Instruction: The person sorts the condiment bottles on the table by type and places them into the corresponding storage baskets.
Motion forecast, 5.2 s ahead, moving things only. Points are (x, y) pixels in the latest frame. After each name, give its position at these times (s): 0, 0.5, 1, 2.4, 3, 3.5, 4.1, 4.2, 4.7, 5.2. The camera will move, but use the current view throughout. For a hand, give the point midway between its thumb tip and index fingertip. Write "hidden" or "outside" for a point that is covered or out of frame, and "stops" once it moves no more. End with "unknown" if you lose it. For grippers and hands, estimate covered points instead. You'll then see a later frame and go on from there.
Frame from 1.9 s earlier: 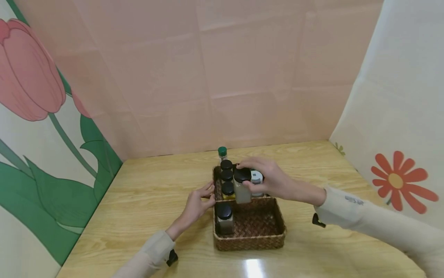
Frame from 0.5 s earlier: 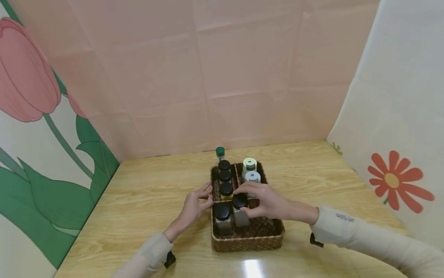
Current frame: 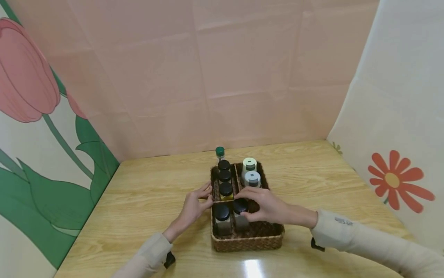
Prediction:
right hand: (249, 205) (248, 209) (248, 210) (248, 211) (247, 208) (247, 206) (247, 203) (247, 202) (248, 194) (249, 188)

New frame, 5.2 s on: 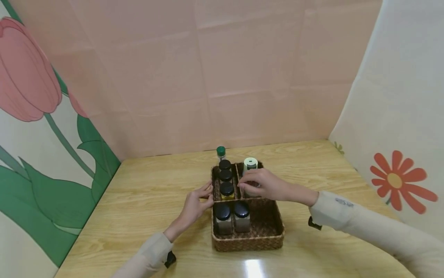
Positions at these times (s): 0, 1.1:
right hand: (250, 188) (246, 166)

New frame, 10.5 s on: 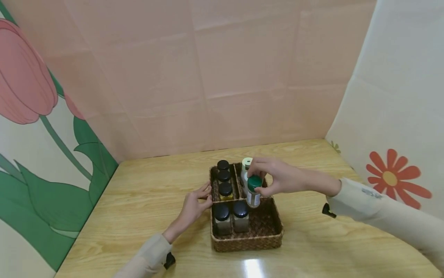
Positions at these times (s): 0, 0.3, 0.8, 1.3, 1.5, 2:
green-capped seasoning bottle: (254, 192) (256, 197) (259, 207) (259, 214) stops
right hand: (263, 185) (266, 192) (267, 204) (268, 209) stops

